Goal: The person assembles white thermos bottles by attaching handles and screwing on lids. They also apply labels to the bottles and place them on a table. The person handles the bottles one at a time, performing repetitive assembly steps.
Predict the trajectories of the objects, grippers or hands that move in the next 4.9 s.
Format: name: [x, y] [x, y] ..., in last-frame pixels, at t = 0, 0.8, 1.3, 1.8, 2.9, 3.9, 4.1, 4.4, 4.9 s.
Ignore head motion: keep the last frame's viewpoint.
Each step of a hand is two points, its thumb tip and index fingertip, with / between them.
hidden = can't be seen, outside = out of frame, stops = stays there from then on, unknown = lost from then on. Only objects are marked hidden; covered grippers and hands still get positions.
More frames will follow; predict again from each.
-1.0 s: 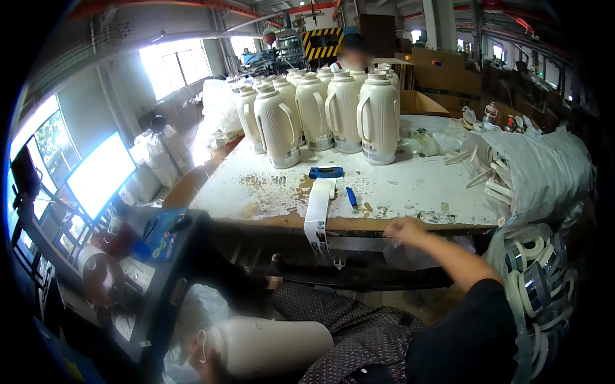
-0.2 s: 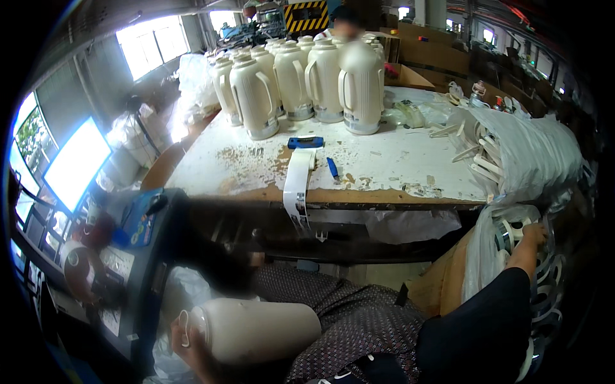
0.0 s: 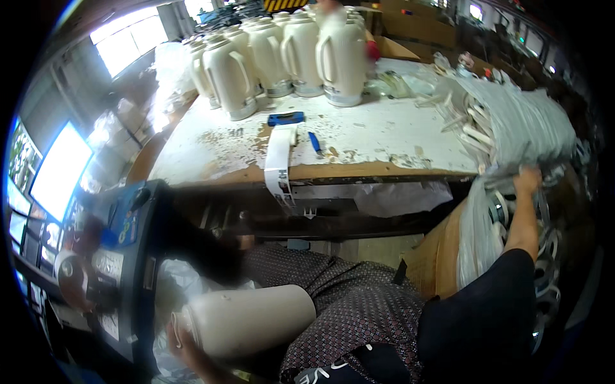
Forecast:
white thermos bottle body: [248, 320] [216, 367] [215, 343] [196, 345] [267, 309] [243, 304] [241, 324] [240, 327] [238, 335]
white thermos base with chrome band: hidden [287, 285] [215, 289] [208, 297] hidden hidden hidden hidden hidden
white U-shaped carry handle: hidden hidden hidden hidden hidden [367, 98] [335, 78] [191, 231] [179, 304]
left hand: [176, 327]/[176, 319] outside outside [183, 381]/[179, 374] [150, 326]/[131, 318] [225, 313]/[211, 317] [239, 347]/[226, 353] [261, 341]/[241, 346] [296, 371]/[242, 348]
right hand: [519, 173]/[527, 157] [300, 283]/[268, 278] [257, 314]/[215, 282] [238, 302]/[212, 280] [253, 256]/[255, 263] [392, 124]/[404, 111] [361, 108]/[367, 105] [228, 240]/[231, 264] [228, 302]/[227, 301]

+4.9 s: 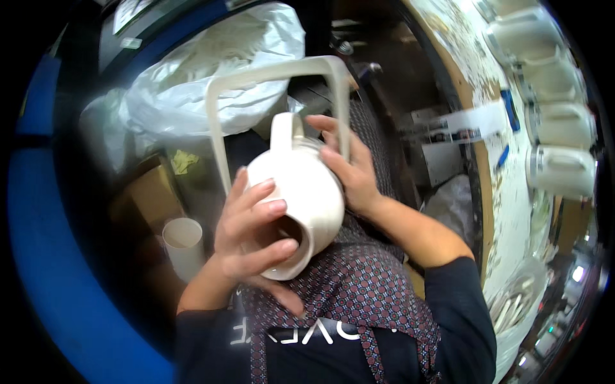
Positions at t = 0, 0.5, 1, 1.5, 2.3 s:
white thermos bottle body: [293, 200] [303, 191] [324, 196] [527, 155] [564, 188]
white U-shaped carry handle: [279, 69] [279, 71] [349, 86] [444, 237] hidden
left hand: [301, 313]/[297, 245] [273, 124]/[277, 112] [282, 173]/[295, 153] [334, 171]/[331, 174] [297, 170]/[300, 168]
right hand: [328, 144]/[323, 137] [348, 222]/[323, 146] [339, 270]/[332, 278] [545, 218]/[539, 199] [558, 193]/[555, 196]

